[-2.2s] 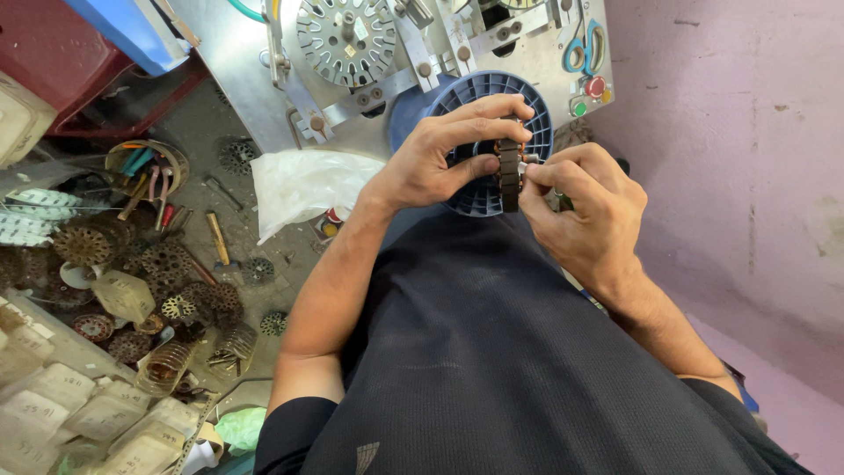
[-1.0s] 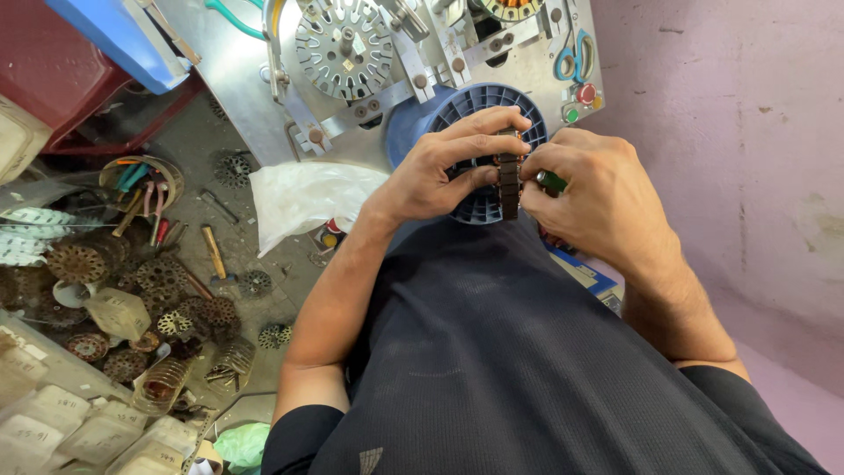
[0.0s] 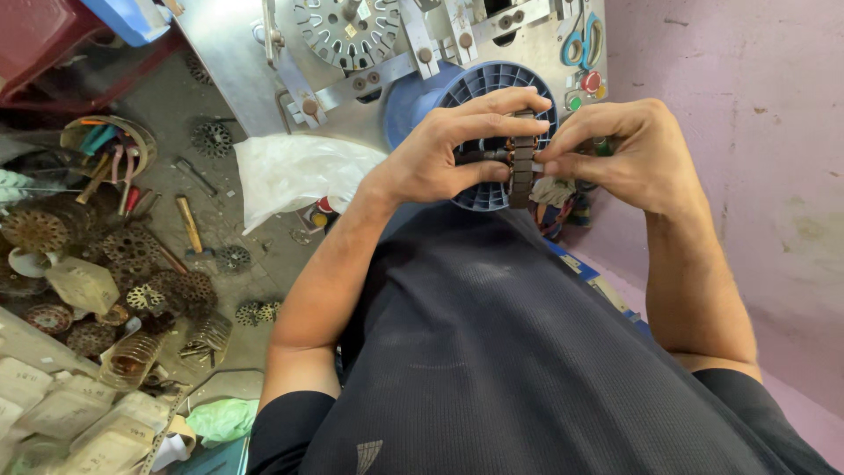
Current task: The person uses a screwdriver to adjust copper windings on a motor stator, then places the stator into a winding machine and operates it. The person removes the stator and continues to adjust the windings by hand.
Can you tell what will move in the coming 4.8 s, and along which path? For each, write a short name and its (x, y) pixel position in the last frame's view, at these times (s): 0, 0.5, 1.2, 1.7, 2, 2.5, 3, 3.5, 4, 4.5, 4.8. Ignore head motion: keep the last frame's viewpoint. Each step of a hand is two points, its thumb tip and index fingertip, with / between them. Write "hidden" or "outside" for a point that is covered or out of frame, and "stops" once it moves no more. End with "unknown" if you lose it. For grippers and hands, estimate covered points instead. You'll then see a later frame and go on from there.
copper-wound stator with steel shaft: (522, 164) (529, 163) (506, 157) (537, 161) (538, 163) (546, 160) (537, 167) (551, 141) stops
green-handled screwdriver: (584, 163) (606, 155) (600, 144) (587, 209) (574, 206) (625, 164) (585, 159) (698, 143) (645, 132) (657, 133) (652, 135)
left hand: (505, 182)/(544, 127) (522, 181)/(560, 124) (509, 213)/(517, 113) (502, 174)/(532, 114) (509, 173)/(533, 133) (514, 166)/(543, 135) (509, 171)/(541, 136) (363, 155)/(358, 152) (346, 202)/(352, 192) (342, 176)/(339, 175) (337, 170)/(336, 171)
right hand: (549, 168)/(551, 153) (561, 162)/(570, 149) (605, 137)/(633, 118) (554, 191)/(623, 202) (553, 186)/(607, 207) (587, 160)/(662, 144) (558, 161)/(593, 133) (656, 137)/(753, 113) (625, 134)/(696, 83) (635, 134)/(703, 85) (632, 137)/(697, 90)

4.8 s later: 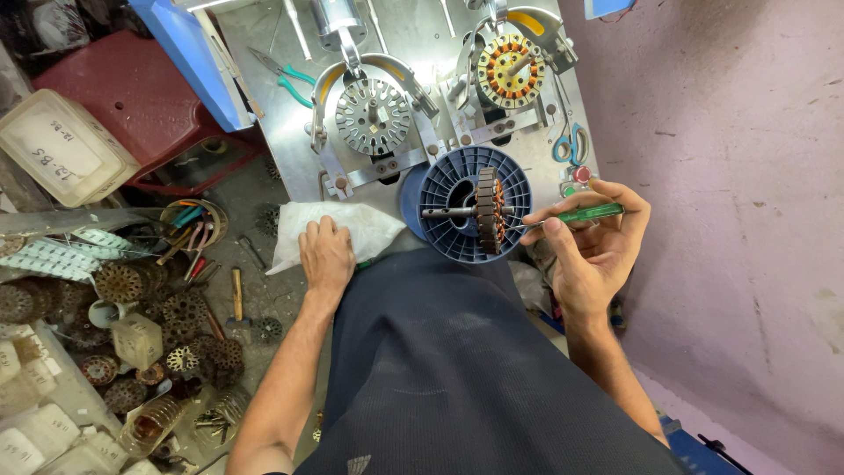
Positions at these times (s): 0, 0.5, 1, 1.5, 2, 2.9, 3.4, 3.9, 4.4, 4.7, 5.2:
green-handled screwdriver: (568, 216) (564, 218) (530, 244) (508, 262) (527, 255) (513, 258) (507, 260) (506, 268) (505, 268) (520, 270) (522, 280)
small white insulation strip: hidden hidden hidden (457, 242) (477, 242) (465, 248) (460, 247) (465, 253) (468, 259) (473, 251) (482, 252)
left hand: (346, 239)/(345, 240) (353, 245)/(356, 243) (343, 239)/(341, 242) (452, 240)/(447, 232) (401, 245)/(406, 241) (353, 236)/(356, 236) (455, 251)/(451, 237) (456, 253)/(453, 249) (462, 254)/(460, 249) (468, 259)/(464, 244) (477, 253)/(473, 243)
right hand: (554, 217)/(596, 185) (544, 219)/(583, 186) (516, 236)/(499, 219) (466, 249)/(467, 234) (489, 241)/(488, 233) (476, 248)/(474, 241) (467, 250)/(470, 241) (470, 255)/(472, 243) (476, 251)/(481, 248) (482, 253)/(489, 244) (484, 252)/(492, 241)

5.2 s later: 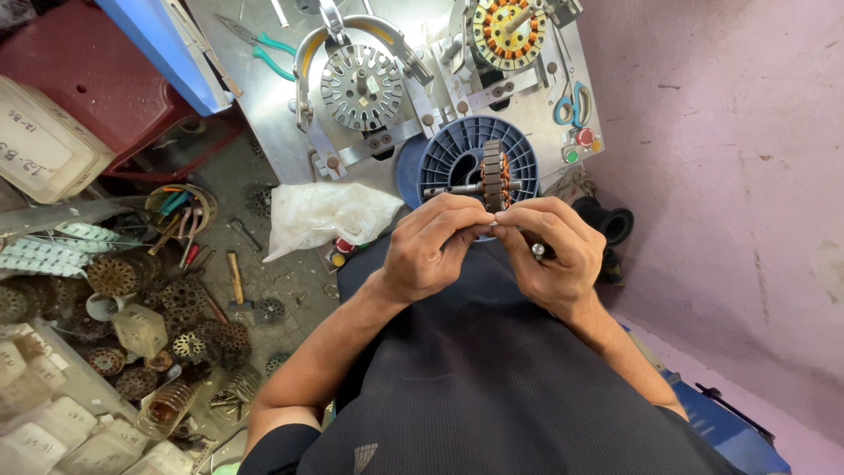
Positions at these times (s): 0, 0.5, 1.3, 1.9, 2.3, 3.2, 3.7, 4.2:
copper-wound stator with steel shaft: (494, 179) (501, 185) (503, 175) (499, 172) (502, 170) (512, 171) (501, 178) (517, 178)
green-handled screwdriver: (538, 249) (563, 235) (562, 209) (561, 190) (577, 174) (577, 171) (556, 193) (561, 224)
small white insulation strip: (493, 223) (521, 203) (519, 189) (520, 174) (524, 183) hidden hidden hidden
left hand: (488, 224)/(484, 215) (490, 199)/(502, 146) (497, 201)/(518, 161) (494, 188)/(513, 156) (499, 193)/(521, 151) (502, 179)/(525, 148) (481, 183)/(511, 147) (496, 180)/(524, 148)
right hand: (495, 223)/(504, 210) (525, 205)/(535, 198) (526, 194)/(530, 186) (524, 188)/(526, 179) (533, 191)/(535, 177) (538, 186)/(542, 170) (519, 189)/(533, 181) (515, 201)/(536, 185)

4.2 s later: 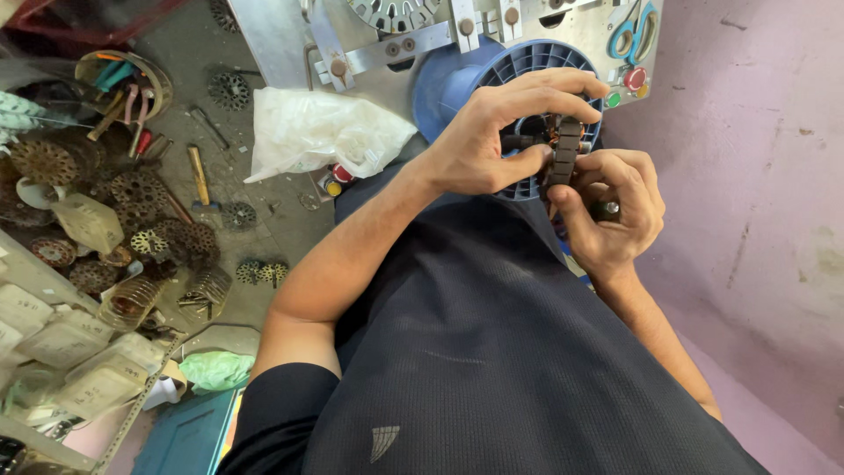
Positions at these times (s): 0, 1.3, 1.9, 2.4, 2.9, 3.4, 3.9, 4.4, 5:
copper-wound stator with steel shaft: (563, 150) (546, 165) (540, 172) (547, 167) (546, 170) (553, 154) (560, 174) stops
green-handled screwdriver: (607, 210) (648, 212) (608, 238) (666, 186) (623, 153) (642, 208) hidden hidden hidden
left hand: (537, 151)/(587, 121) (531, 196)/(577, 123) (535, 194)/(572, 151) (537, 182)/(579, 147) (543, 181)/(577, 148) (530, 158)/(549, 110) (393, 188)/(385, 189) (383, 170)/(370, 172) (386, 216)/(374, 210)
right hand: (552, 176)/(583, 159) (614, 200)/(712, 189) (581, 212)/(628, 245) (627, 184)/(702, 174) (596, 166)/(639, 148) (605, 177)/(639, 193) (599, 282)/(562, 262) (612, 286)/(574, 272) (675, 255)/(636, 254)

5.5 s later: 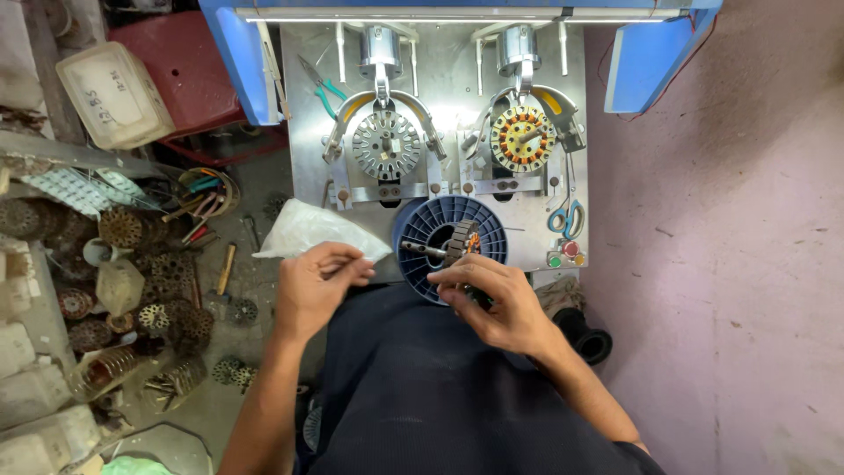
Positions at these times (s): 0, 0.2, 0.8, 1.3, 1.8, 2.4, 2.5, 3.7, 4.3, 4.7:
copper-wound stator with steel shaft: (462, 245) (462, 245) (462, 245) (462, 245) (462, 245) (460, 258) (457, 259) (477, 249) stops
green-handled screwdriver: hidden hidden (423, 292) (495, 300) (495, 315) (507, 297) (505, 297) (499, 281) (505, 270) (530, 258)
small white insulation strip: (368, 269) (390, 260) (390, 277) (462, 286) (462, 285) (474, 269) (473, 269) (483, 246) (489, 236) (486, 245)
left hand: (361, 261)/(362, 255) (382, 262)/(380, 253) (381, 276)/(383, 269) (453, 293)/(455, 280) (456, 283)/(460, 278) (452, 264)/(476, 232) (445, 268)/(474, 238) (465, 244)/(485, 224) stops
right hand: (448, 293)/(433, 274) (394, 273)/(396, 252) (403, 278)/(401, 269) (469, 286)/(473, 280) (465, 284)/(473, 281) (478, 275)/(486, 268) (478, 275)/(485, 268) (490, 255)/(486, 247) (489, 247)/(489, 239) (491, 252)/(493, 241)

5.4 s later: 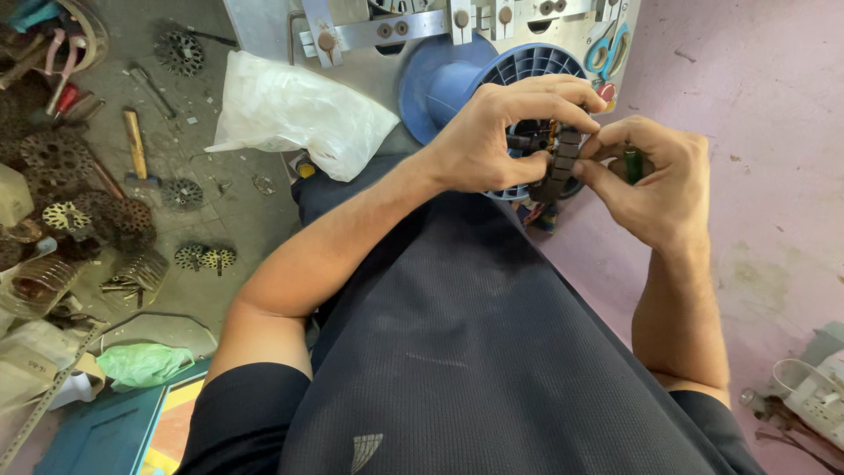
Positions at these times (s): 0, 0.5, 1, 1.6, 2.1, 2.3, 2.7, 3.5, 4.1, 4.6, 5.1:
copper-wound stator with steel shaft: (559, 156) (551, 148) (545, 195) (539, 203) (507, 202) (493, 191) (460, 194) (376, 201) (329, 139) (357, 126) (357, 126)
green-handled screwdriver: (632, 165) (627, 162) (585, 119) (544, 87) stops
left hand: (546, 161)/(590, 127) (530, 160)/(568, 112) (527, 199)/(548, 156) (469, 234)/(467, 228) (373, 232)/(367, 225) (382, 236)/(368, 213) (439, 240)/(431, 217) (412, 268)/(396, 269) (376, 153)/(363, 162) outside outside
right hand: (578, 163)/(594, 155) (604, 161)/(629, 143) (604, 136)/(631, 105) (624, 99)/(630, 90) (509, 278)/(548, 207) (486, 269)/(530, 211) (469, 296)/(518, 246) (616, 252)/(623, 206) (637, 167)/(644, 150) outside outside

